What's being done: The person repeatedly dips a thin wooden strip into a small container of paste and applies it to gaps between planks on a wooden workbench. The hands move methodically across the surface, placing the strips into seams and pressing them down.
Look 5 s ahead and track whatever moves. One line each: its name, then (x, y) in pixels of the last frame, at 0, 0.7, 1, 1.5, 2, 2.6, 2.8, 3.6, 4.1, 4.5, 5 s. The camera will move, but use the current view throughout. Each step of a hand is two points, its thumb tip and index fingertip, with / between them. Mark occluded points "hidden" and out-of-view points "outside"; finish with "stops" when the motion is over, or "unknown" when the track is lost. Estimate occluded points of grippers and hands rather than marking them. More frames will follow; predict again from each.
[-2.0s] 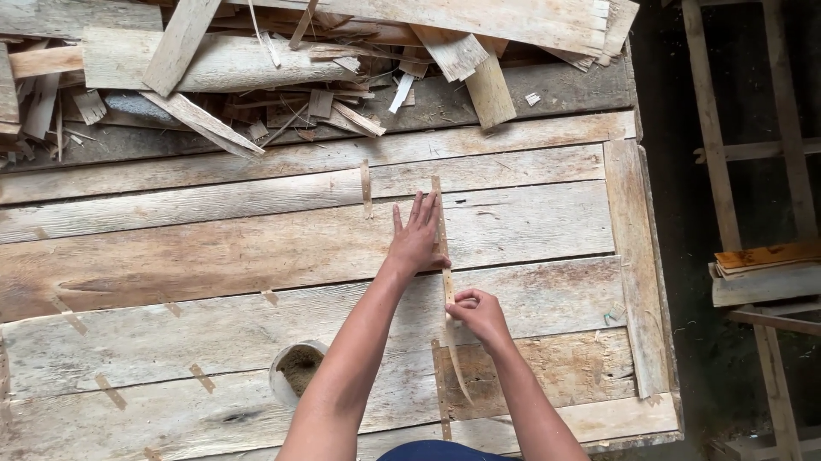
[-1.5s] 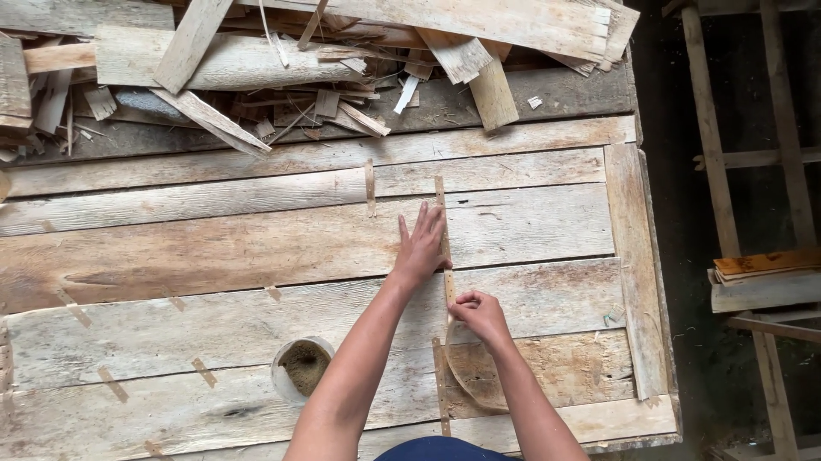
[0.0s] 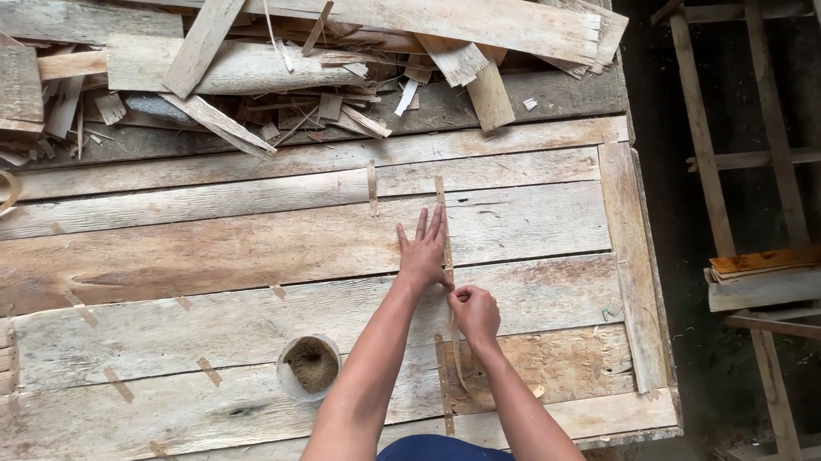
short perforated tan tape strip: (455, 346) (476, 365) (472, 390) (486, 428) (449, 448) (394, 416) (398, 358) (314, 380) (315, 382) (379, 377) (361, 304)
left hand: (456, 292)/(446, 216) (461, 286)/(463, 276) (458, 336)/(453, 308) (465, 411)/(464, 411) (464, 457)/(450, 453) (347, 391)/(319, 381) (363, 301)/(345, 280) (244, 351)/(229, 340) (295, 413)/(297, 357) (302, 412)/(305, 359) (312, 332)/(319, 309)
right hand: (451, 301)/(450, 300) (474, 303)/(458, 305) (472, 329)/(456, 334) (477, 338)/(464, 376) (472, 381)/(424, 408) (398, 422)/(399, 417) (387, 359)/(391, 358) (321, 391)/(325, 396) (321, 390)/(321, 396) (377, 378)/(378, 378) (364, 310)/(361, 312)

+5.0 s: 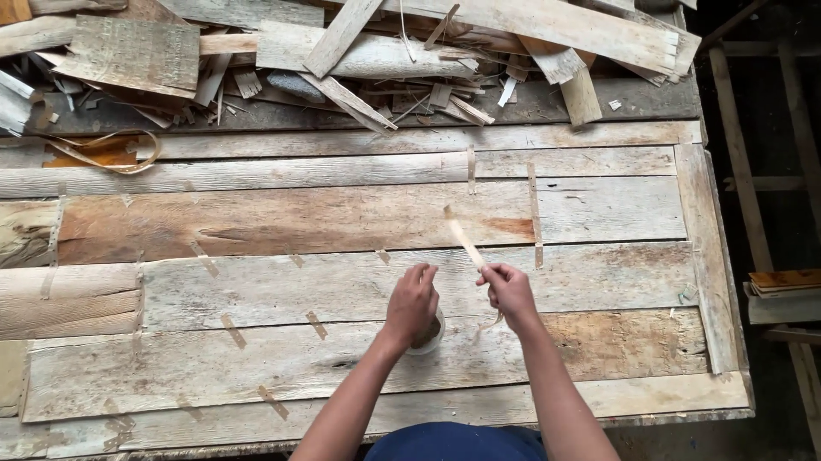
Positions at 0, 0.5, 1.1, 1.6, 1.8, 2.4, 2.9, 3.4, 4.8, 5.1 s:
short perforated tan tape strip: (480, 264) (479, 285) (482, 289) (473, 276) (468, 274) (503, 331) (498, 354) (489, 393) hidden hidden
left hand: (430, 288)/(437, 268) (438, 262)/(457, 239) (437, 272)/(464, 257) (440, 273)/(466, 262) (444, 274)/(466, 263) (442, 277)/(467, 265) (492, 330)/(492, 305) (469, 373)/(474, 362) (190, 241)/(185, 226) (136, 189)/(135, 174)
right hand: (484, 269)/(479, 271) (486, 293)/(482, 294) (480, 282)/(487, 280) (470, 276)/(471, 272) (468, 276)/(466, 277) (491, 302)/(493, 300) (488, 335)/(489, 328) (475, 375)/(478, 353) unknown

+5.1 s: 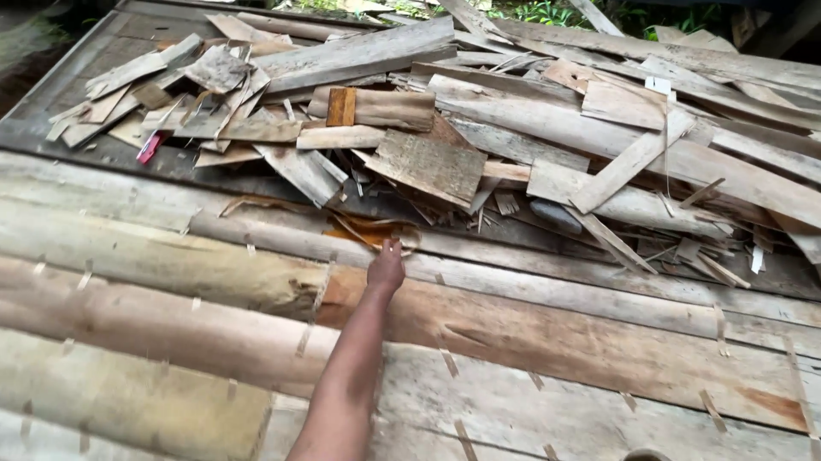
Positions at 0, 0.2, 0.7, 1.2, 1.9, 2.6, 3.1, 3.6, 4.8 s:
small plastic cup with brown paste: (645, 456) (645, 456) (645, 456) (645, 456) (449, 358) (453, 390) stops
short perforated tan tape strip: hidden hidden (590, 384) (525, 346) (502, 355) (483, 419) (472, 411) (469, 408) (546, 370)
long curled tan tape strip: (353, 230) (354, 227) (379, 66) (358, 54) (346, 139) stops
left hand: (399, 266)/(400, 251) (396, 249)/(400, 249) (391, 40)/(393, 41) (334, 12)/(333, 9) (436, 330)/(436, 318) (458, 357)/(459, 350) (434, 388)/(440, 381) (439, 437)/(462, 383) (475, 424)/(470, 385)

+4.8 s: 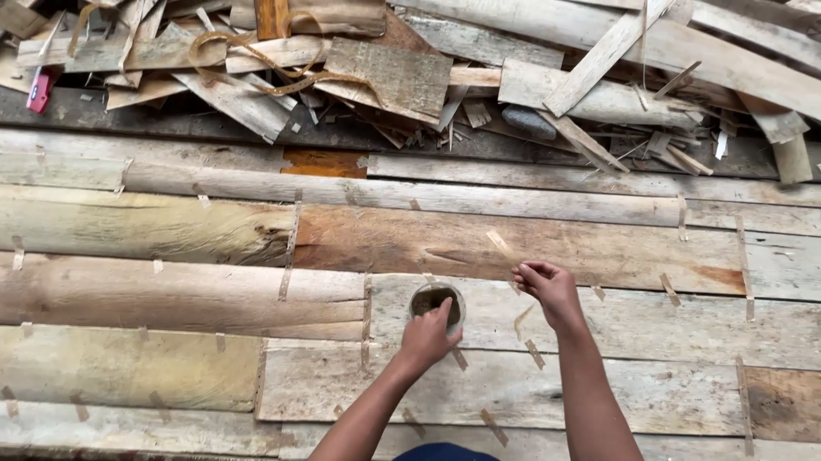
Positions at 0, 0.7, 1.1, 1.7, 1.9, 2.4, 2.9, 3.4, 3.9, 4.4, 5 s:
small plastic cup with brown paste: (436, 307) (436, 307) (436, 307) (436, 307) (436, 307) (436, 307) (436, 307) (440, 306) (434, 319) (488, 389) (588, 408)
short perforated tan tape strip: (518, 271) (475, 194) (482, 207) (487, 241) (483, 246) (476, 258) (506, 256) (540, 298) (603, 412) outside outside
left hand: (460, 333)/(451, 301) (430, 196)/(438, 177) (448, 205)/(464, 180) (452, 212)/(472, 190) (451, 214)/(473, 193) (458, 215)/(473, 195) (458, 215)/(473, 196) (443, 278)/(434, 262) (407, 323)/(410, 304) (465, 388)/(470, 365) (566, 404)/(572, 386)
right hand: (519, 268)/(521, 264) (472, 189)/(473, 189) (480, 199)/(480, 200) (477, 200)/(482, 201) (474, 202)/(479, 202) (475, 203)/(474, 202) (516, 219)/(524, 216) (539, 291)/(554, 279) (613, 387)/(609, 388) (595, 458)/(588, 447) outside/(692, 448)

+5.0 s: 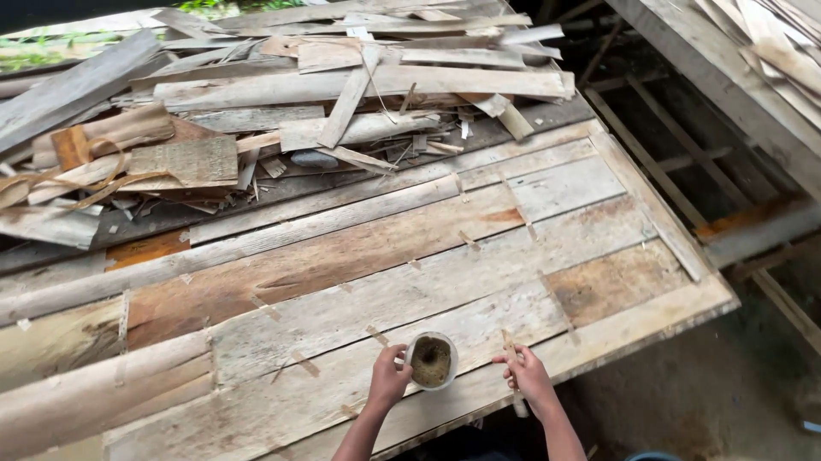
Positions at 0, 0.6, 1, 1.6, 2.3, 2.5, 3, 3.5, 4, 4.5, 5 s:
small plastic cup with brown paste: (431, 361) (478, 346) (478, 349) (519, 319) (532, 319) stops
short perforated tan tape strip: (514, 368) (549, 356) (561, 386) (595, 346) (574, 282) (588, 291) (581, 271) (581, 266) (583, 268) (582, 265) (569, 260)
small pale wood chip: hidden hidden hidden hidden (659, 228) (659, 228) (659, 228) (656, 230) (647, 245) (639, 246) (610, 148)
left hand: (408, 365)/(410, 348) (459, 353)/(455, 338) (461, 351)/(459, 344) (503, 326)/(497, 319) (558, 274)/(547, 265) (560, 272)/(548, 262) (563, 260)/(555, 251) (568, 252)/(561, 245) (571, 255)/(564, 247) (568, 255)/(561, 248) (554, 253)/(547, 247)
right hand: (508, 358)/(502, 351) (545, 341)/(535, 337) (555, 355)/(546, 359) (585, 323)/(576, 319) (582, 286)/(578, 286) (594, 269)/(585, 272) (642, 233)/(648, 218) (649, 230)/(653, 230) (646, 240)/(651, 240) (648, 242)/(656, 242) (633, 127)/(632, 121)

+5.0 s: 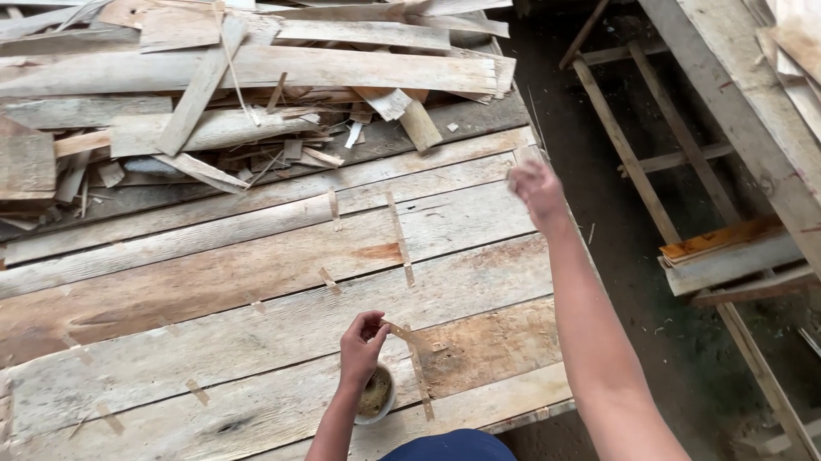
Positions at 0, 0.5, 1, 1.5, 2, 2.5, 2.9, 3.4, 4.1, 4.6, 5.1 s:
small plastic cup with brown paste: (373, 392) (373, 392) (373, 392) (373, 392) (373, 392) (373, 392) (373, 392) (373, 392) (373, 392) (373, 392) (342, 343)
short perforated tan tape strip: (408, 337) (394, 334) (371, 375) (364, 389) (363, 388) (357, 393) (351, 387) (363, 399) (365, 394) (379, 402) (443, 437)
small pale wood chip: (523, 173) (475, 112) stops
left hand: (390, 327)/(385, 316) (382, 328)/(371, 310) (334, 363)/(317, 344) (316, 369)/(316, 356) (347, 414)/(355, 400) (355, 444)/(369, 401) (356, 440)/(369, 401) (358, 447)/(367, 400) (361, 440)/(362, 386) (354, 436)/(355, 380) (333, 385)/(353, 354)
right hand: (510, 173)/(524, 157) (397, 339)/(391, 334) (388, 387)/(386, 388) (379, 397)/(380, 397) (375, 401)/(374, 394) (377, 401)/(377, 391) (377, 404)/(377, 394) (383, 400)/(385, 398) (377, 397)/(384, 398) (390, 405)/(392, 399) (442, 440)/(445, 435)

